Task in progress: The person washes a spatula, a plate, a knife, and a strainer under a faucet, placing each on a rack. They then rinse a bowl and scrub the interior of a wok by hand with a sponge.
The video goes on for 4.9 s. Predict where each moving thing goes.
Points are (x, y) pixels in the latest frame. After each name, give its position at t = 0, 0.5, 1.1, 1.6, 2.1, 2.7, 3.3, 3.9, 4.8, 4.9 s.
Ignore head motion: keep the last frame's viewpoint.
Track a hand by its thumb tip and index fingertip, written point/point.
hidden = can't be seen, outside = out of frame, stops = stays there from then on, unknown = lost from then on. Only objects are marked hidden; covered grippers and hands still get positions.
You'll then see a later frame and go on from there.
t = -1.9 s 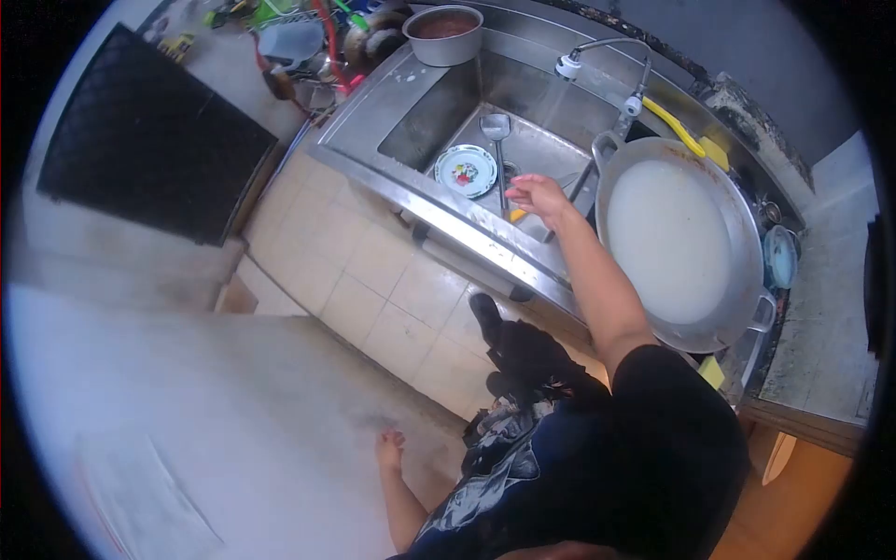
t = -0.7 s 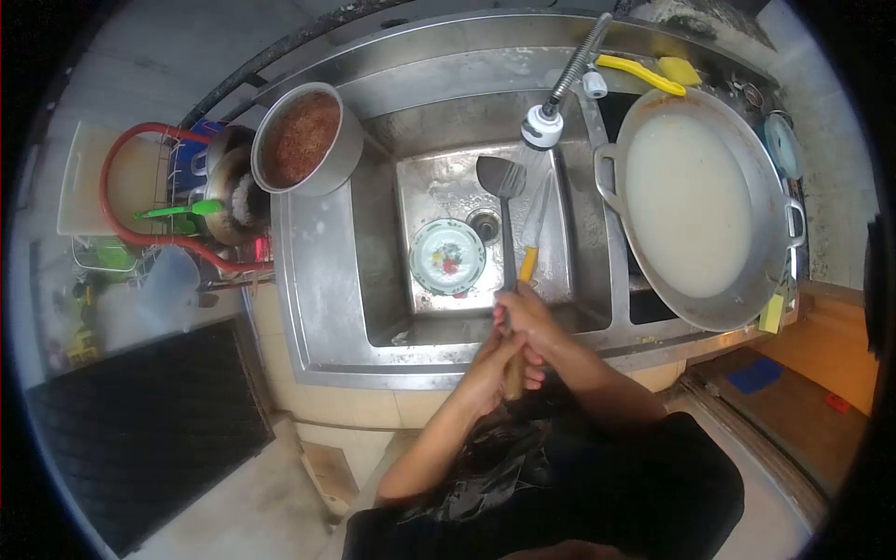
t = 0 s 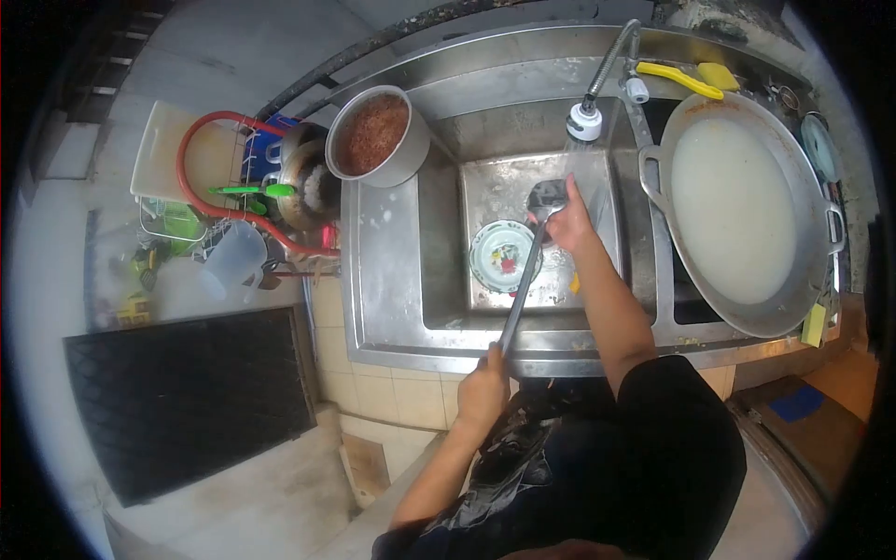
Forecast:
long metal spatula with wooden handle: (529, 272) (532, 256) (551, 215) (567, 171) (573, 96) (538, 161) (400, 171) (89, 282) (112, 237) (125, 232)
rectangular wire strainer basket: hidden hidden hidden hidden hidden (167, 213) (167, 213) (167, 213) (154, 204) (147, 207)
left hand: (505, 371)/(496, 351) (501, 367)/(487, 361) (520, 313)/(508, 308) (561, 260)/(544, 263) (580, 190)/(573, 195) (522, 289)/(519, 288) (416, 341)/(376, 317) (248, 374)/(240, 367) (163, 222)/(157, 216) (157, 222)/(146, 216)
right hand: (564, 178)/(543, 189) (561, 172)/(562, 172) (585, 138)/(596, 135) (565, 142)/(551, 145) (568, 99)/(557, 116) (531, 142)/(513, 151) (384, 181)/(384, 175) (96, 287)/(97, 289) (119, 245)/(118, 243) (132, 240)/(132, 239)

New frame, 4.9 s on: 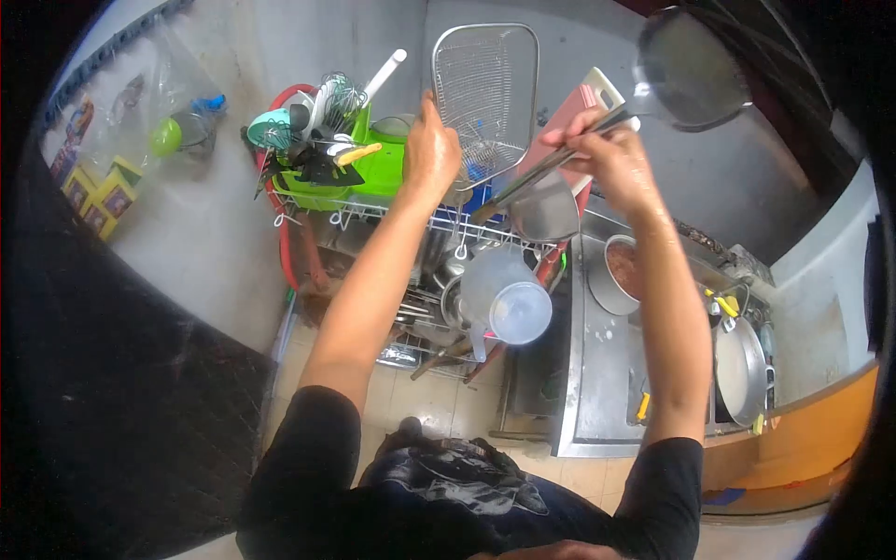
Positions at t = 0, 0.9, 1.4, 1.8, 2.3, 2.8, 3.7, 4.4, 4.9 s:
long metal spatula with wooden handle: (602, 126) (558, 125) (574, 114) (557, 111) (545, 131) (527, 163) (529, 169) (537, 178) (533, 174)
rectangular wire strainer basket: (483, 104) (493, 101) (510, 115) (505, 115) (499, 118) (488, 112) (499, 118) (488, 127) (497, 128)
left hand: (443, 131)/(427, 99) (456, 143)/(425, 94) (462, 156)/(440, 104) (462, 159)/(438, 107) (458, 164)/(434, 113) (455, 161)/(426, 114) (455, 161)/(426, 116) (448, 166)/(416, 120) (464, 177)/(434, 127)
right hand: (576, 138)/(572, 135) (522, 130)/(517, 129) (542, 112)/(537, 113) (528, 107)/(525, 113) (519, 135)/(517, 138) (520, 154)/(555, 138) (559, 106)/(564, 108) (564, 122)/(572, 118) (528, 148)/(533, 164)

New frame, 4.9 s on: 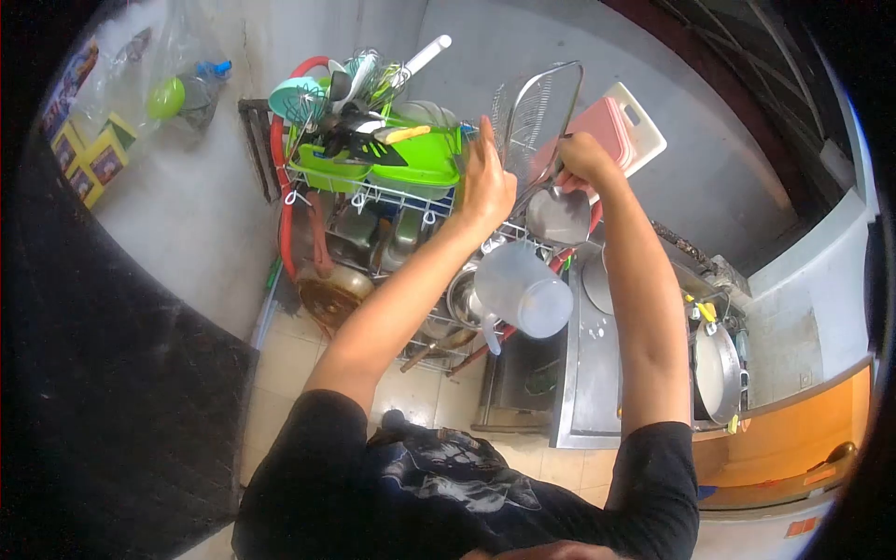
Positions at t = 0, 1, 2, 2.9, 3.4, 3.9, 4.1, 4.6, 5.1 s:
long metal spatula with wooden handle: (546, 175) hidden (516, 207) (516, 207) (516, 207) hidden hidden hidden hidden
rectangular wire strainer basket: (536, 129) (584, 174) (354, 378) (388, 233) (395, 238) stops
left hand: (502, 172)/(480, 118) (526, 183)/(523, 126) (293, 408)/(314, 402) (376, 253)/(381, 256) (393, 255)/(391, 265) (435, 314)/(416, 300) (515, 399)/(509, 385) (621, 417)/(621, 402) (642, 411)/(633, 406)
right hand: (560, 151)/(562, 166) (675, 148)/(655, 125) (476, 421)/(480, 410) (512, 475)/(513, 473) (510, 509)/(515, 506) (536, 524)/(529, 527) (567, 536)/(560, 538) (688, 404)/(682, 408) (628, 391)/(629, 392)

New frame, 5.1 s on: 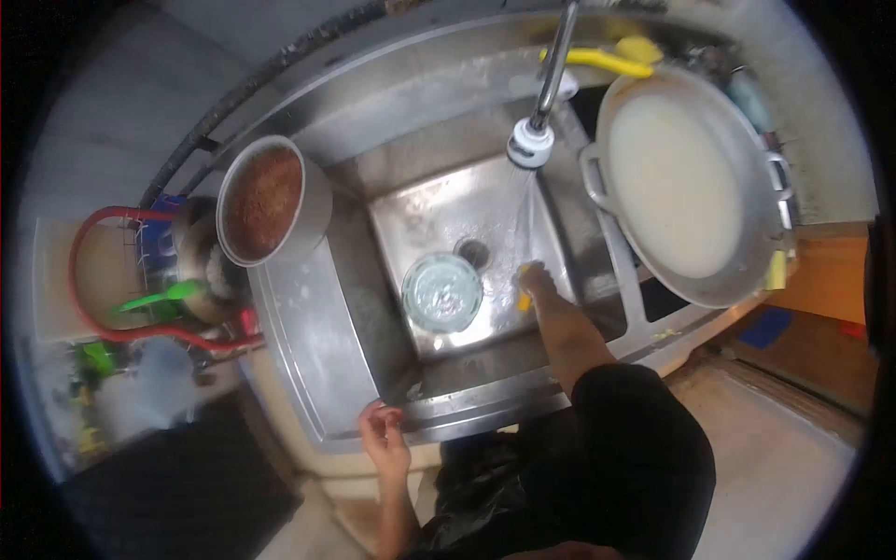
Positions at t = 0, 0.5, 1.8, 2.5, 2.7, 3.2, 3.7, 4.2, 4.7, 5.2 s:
knife with yellow handle: (524, 269) (479, 241) (508, 284) (504, 210) (495, 230) (284, 384) outside (146, 543) hidden (40, 367)
left hand: (391, 413)/(379, 401) (471, 315)/(468, 310) (513, 348)/(522, 341) (509, 305)/(491, 262) (520, 340)/(485, 304) (379, 462)/(354, 438) outside (174, 554)/outside (287, 480)/(280, 480) (233, 438)/(238, 437)
right hand: (521, 272)/(532, 267) (506, 268)/(496, 272) (504, 222)/(506, 220) (504, 183)/(502, 182) (492, 232)/(493, 230) (260, 457)/(266, 443) (255, 529)/(242, 517) (156, 549)/(143, 549) unknown

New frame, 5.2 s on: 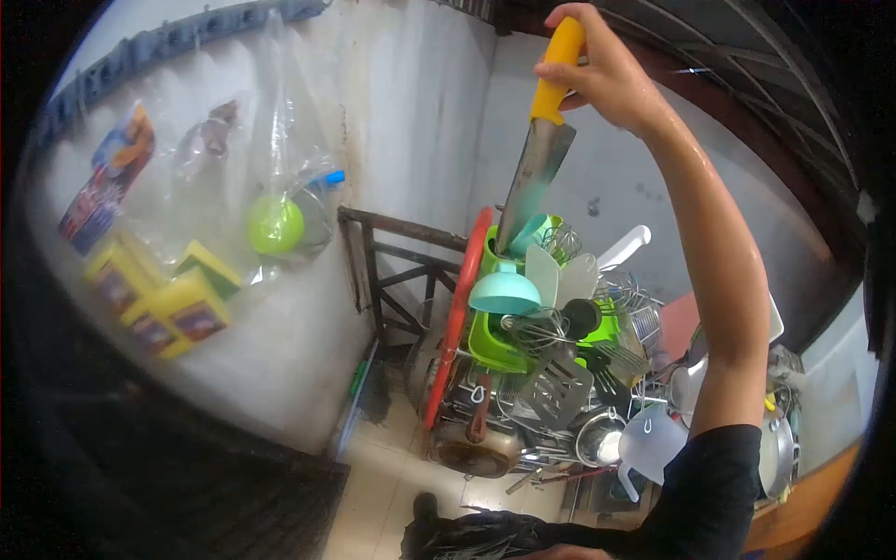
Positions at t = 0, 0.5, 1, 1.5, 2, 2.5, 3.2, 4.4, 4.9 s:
knife with yellow handle: (543, 137) (530, 146) (542, 150) (516, 226) (508, 218) stops
white floral plate: (677, 485) (677, 485) (677, 485) (677, 485) (677, 485) (677, 485) (677, 485) (709, 459) (735, 444)
left hand: (379, 533)/(374, 532) (370, 528)/(372, 529) (374, 529)/(376, 530) (374, 531)/(377, 532) (368, 543)/(371, 545) (389, 544)/(389, 547) (629, 543)/(627, 539) (718, 541)/(712, 544) (734, 465)/(723, 467)
right hand: (541, 63)/(552, 34) (532, 81)/(542, 48) (546, 82)/(553, 51) (503, 181)/(509, 170) (518, 145)/(530, 141) (826, 429)/(825, 411) (727, 519)/(728, 514) (711, 464)/(709, 460) (739, 451)/(737, 446)

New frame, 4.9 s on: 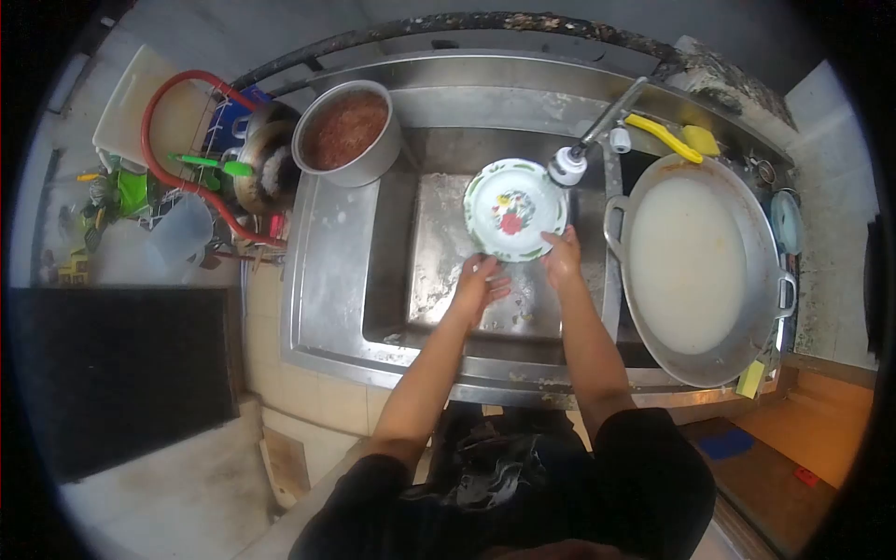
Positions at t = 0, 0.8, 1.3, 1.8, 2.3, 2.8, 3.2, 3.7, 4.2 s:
white floral plate: (515, 210) (534, 228) (524, 222) (533, 238) (537, 246) (518, 232) (506, 228) (514, 218) (498, 248)
left hand: (493, 258)/(488, 256) (513, 251)/(515, 244) (510, 250)/(505, 232) (531, 280)/(532, 240) (507, 217)/(499, 216) (479, 233)/(485, 228) (469, 247)/(470, 236) (502, 261)/(493, 248) (484, 295)/(486, 278)
right hand: (545, 229)/(553, 217) (569, 244)/(577, 229) (562, 251)/(567, 234) (557, 214)/(550, 210) (571, 230)/(564, 226) (559, 223)/(557, 220) (553, 239)/(547, 226) (560, 232)/(555, 221) (529, 237)/(531, 225)

